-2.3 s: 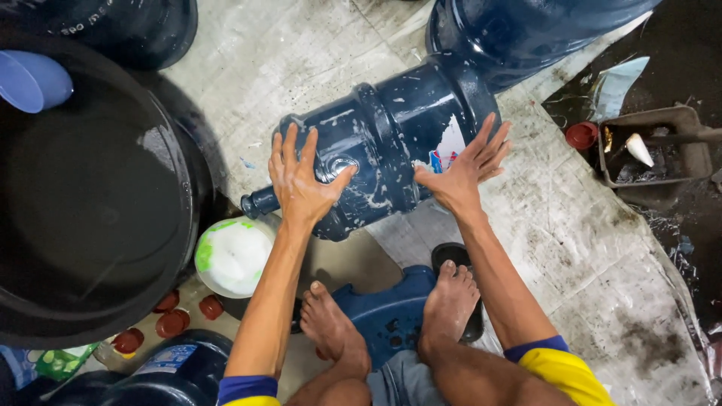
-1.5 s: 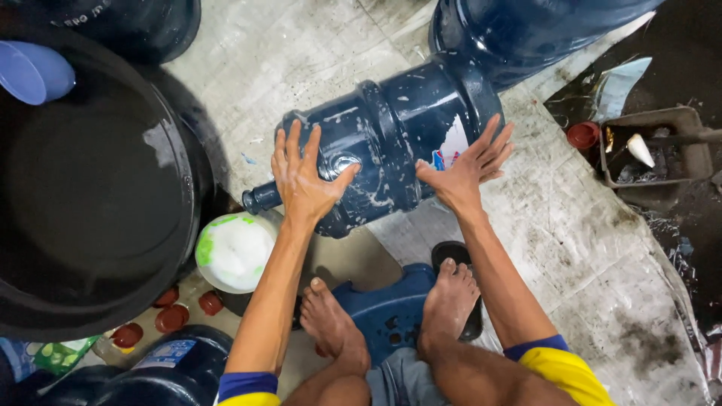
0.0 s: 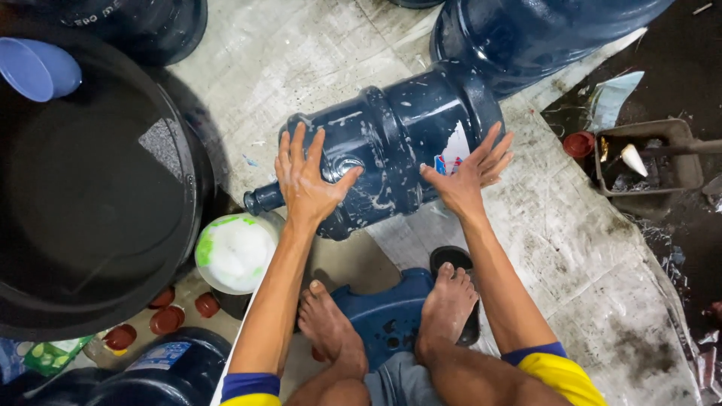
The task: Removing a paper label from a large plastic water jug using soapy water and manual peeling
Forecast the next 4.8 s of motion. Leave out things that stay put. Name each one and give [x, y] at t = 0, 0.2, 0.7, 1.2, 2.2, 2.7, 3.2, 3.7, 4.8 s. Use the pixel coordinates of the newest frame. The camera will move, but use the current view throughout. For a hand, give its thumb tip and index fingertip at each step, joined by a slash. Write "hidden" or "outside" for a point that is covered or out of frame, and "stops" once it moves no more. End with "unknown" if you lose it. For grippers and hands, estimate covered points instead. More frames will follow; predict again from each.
right hand: [419, 173]/[500, 127] [417, 166]/[499, 126] [416, 164]/[501, 126] [416, 162]/[500, 129] [419, 158]/[498, 126] [436, 171]/[450, 150] [426, 176]/[422, 167] [425, 172]/[419, 162] [425, 170]/[420, 160]

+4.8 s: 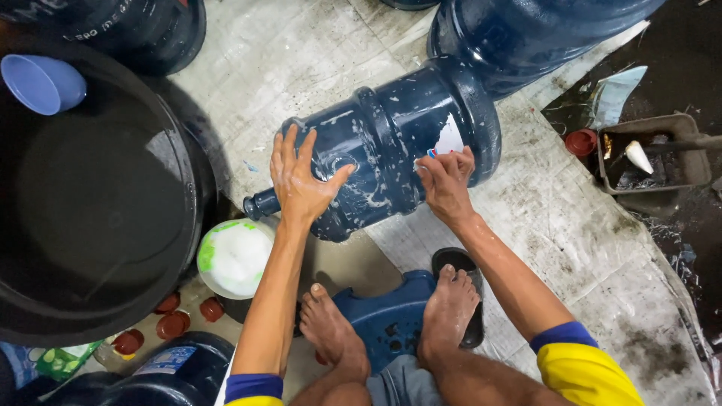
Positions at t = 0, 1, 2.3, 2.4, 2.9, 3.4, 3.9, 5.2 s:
right hand: [422, 170]/[416, 161] [428, 170]/[426, 156] [433, 166]/[434, 159] [433, 165]/[434, 159] [439, 155]/[446, 154] [443, 163]/[444, 153] [436, 154]/[439, 150] [435, 150]/[427, 142]

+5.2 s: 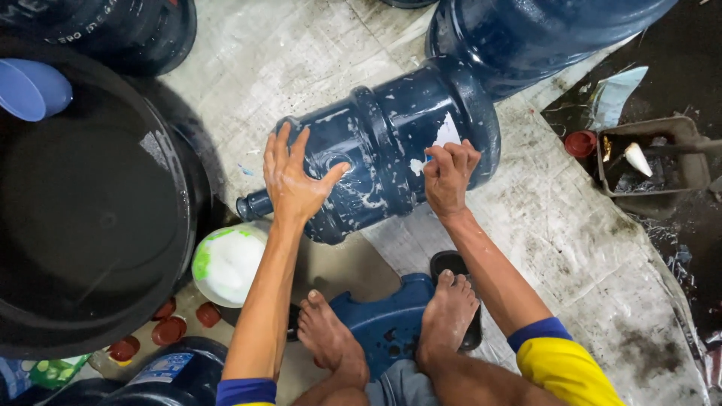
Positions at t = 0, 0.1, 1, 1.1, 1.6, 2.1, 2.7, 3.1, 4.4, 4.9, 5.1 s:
right hand: [435, 157]/[426, 149] [435, 156]/[426, 150] [433, 149]/[424, 146] [434, 149]/[427, 148] [433, 151]/[423, 143] [431, 148]/[425, 148] [431, 153]/[429, 144] [432, 151]/[435, 143] [459, 108]/[451, 112] [461, 116]/[452, 115] [462, 115]/[453, 116]

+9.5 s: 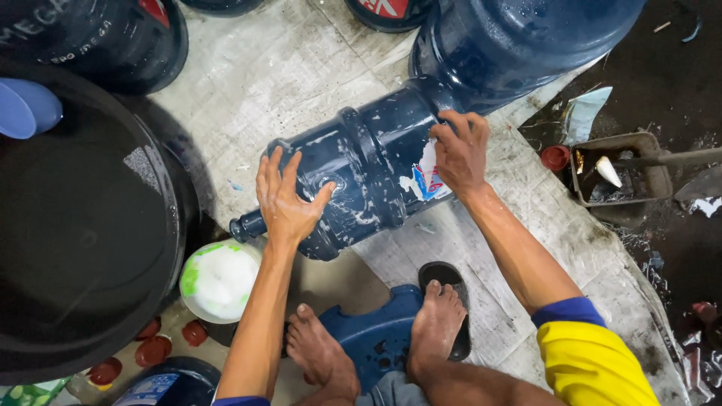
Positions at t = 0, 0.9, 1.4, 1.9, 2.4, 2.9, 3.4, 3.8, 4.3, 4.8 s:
scouring sponge: hidden hidden hidden hidden hidden hidden hidden hidden [254, 235] [415, 142]
left hand: [335, 187]/[299, 156] [333, 186]/[300, 156] [332, 186]/[299, 156] [332, 186]/[299, 157] [333, 187]/[300, 157] [333, 186]/[301, 157] [178, 250]/[185, 248] [249, 270]/[245, 269] [259, 259]/[240, 223] [396, 197]/[401, 159]
right hand: [443, 133]/[435, 138] [447, 137]/[439, 140] [444, 136]/[442, 146] [432, 146]/[464, 100] [430, 145]/[462, 102] [428, 142]/[462, 101] [392, 192]/[391, 158] [385, 194]/[378, 168] [357, 178]/[354, 156] [404, 154]/[427, 129]

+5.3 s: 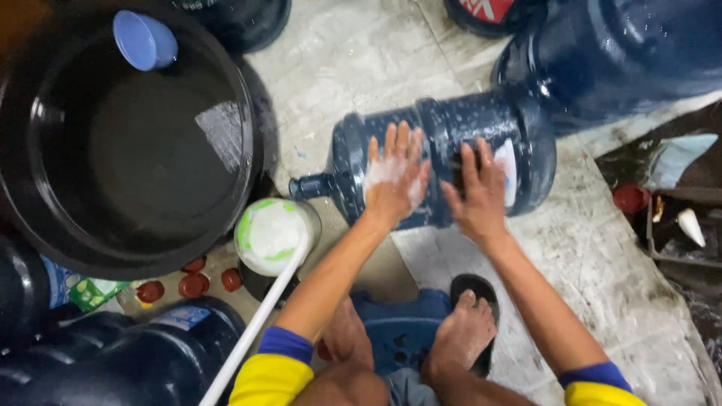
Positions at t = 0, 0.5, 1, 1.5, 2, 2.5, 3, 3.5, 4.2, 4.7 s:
scouring sponge: [465, 171] [467, 187] [486, 168] [490, 177] [472, 179] [520, 141] [520, 132] [523, 128] [469, 151] [518, 184]
left hand: [429, 166]/[417, 133] [430, 168]/[416, 135] [432, 156]/[418, 117] [434, 140]/[419, 103] [437, 156]/[431, 115] [441, 160]/[435, 119] [438, 163]/[432, 120] [439, 162]/[432, 120] [437, 167]/[431, 121] [444, 169]/[427, 117]
right hand: [444, 184]/[466, 146] [449, 203]/[462, 169] [470, 174]/[483, 145] [467, 186]/[480, 155] [453, 193]/[462, 161] [493, 148]/[522, 114] [494, 148]/[519, 110] [509, 140]/[523, 104] [443, 162]/[461, 128] [514, 178]/[533, 161]

